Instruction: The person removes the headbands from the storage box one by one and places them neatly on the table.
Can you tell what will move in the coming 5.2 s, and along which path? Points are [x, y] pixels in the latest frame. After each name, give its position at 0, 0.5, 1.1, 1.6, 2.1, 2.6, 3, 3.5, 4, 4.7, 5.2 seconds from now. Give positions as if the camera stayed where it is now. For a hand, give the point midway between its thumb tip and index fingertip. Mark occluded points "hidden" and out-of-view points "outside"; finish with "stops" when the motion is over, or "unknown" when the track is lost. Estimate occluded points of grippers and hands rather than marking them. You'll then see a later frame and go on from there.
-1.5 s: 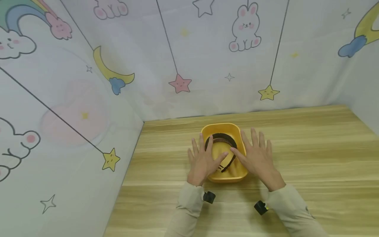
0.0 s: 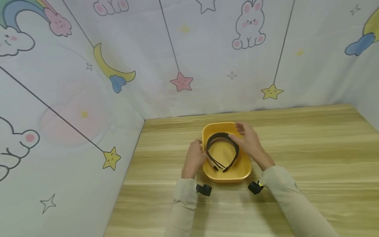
thin black headband: [223, 149] [223, 149] [223, 149] [223, 149] [223, 145] [231, 135] [242, 127] [255, 126] [258, 132] stops
right hand: [228, 129] [223, 128] [222, 131] [222, 132] [223, 129] [231, 119] [242, 112] [254, 114] [259, 120] [256, 122] [255, 122]

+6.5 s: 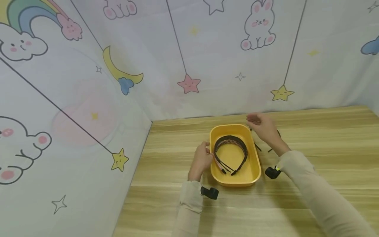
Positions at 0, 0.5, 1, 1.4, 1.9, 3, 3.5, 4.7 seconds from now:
thin black headband: [231, 153] [231, 153] [231, 153] [231, 153] [232, 147] [263, 127] [281, 130] [299, 139]
right hand: [242, 119] [229, 128] [226, 134] [227, 134] [229, 129] [260, 111] [278, 115] [297, 123]

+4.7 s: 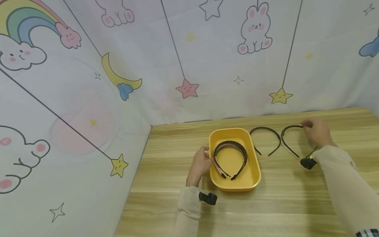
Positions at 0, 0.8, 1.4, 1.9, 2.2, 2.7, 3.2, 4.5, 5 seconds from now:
right hand: [297, 125] [296, 127] [299, 128] [295, 121] [290, 117] [281, 112] [270, 111] [232, 126] [226, 133]

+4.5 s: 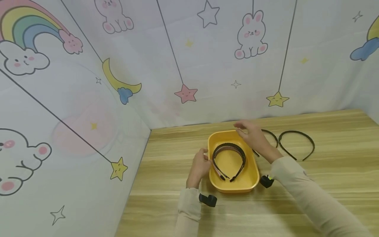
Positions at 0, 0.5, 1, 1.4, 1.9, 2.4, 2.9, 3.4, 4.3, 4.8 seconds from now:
thin black headband: [229, 161] [229, 161] [229, 161] [229, 161] [229, 161] [229, 160] [230, 160] [232, 157] [238, 155] [243, 153]
right hand: [230, 128] [224, 135] [226, 139] [227, 141] [227, 143] [227, 142] [228, 141] [228, 139] [236, 136] [240, 134]

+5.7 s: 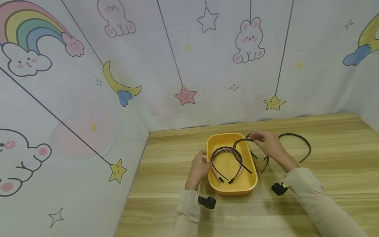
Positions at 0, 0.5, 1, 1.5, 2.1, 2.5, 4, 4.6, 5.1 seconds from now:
thin black headband: [250, 156] [256, 155] [259, 155] [266, 157] [272, 163] [275, 169] [273, 178] stops
right hand: [248, 138] [253, 138] [256, 138] [263, 139] [271, 147] [274, 152] [270, 158] [267, 153] [260, 145]

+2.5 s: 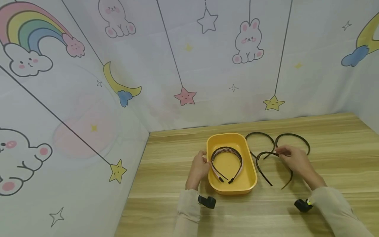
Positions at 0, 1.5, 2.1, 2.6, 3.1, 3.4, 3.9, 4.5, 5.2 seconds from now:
thin black headband: [274, 169] [272, 177] stops
right hand: [273, 152] [269, 158] [267, 153] [259, 145] [247, 141] [242, 141] [232, 141] [226, 141] [224, 143]

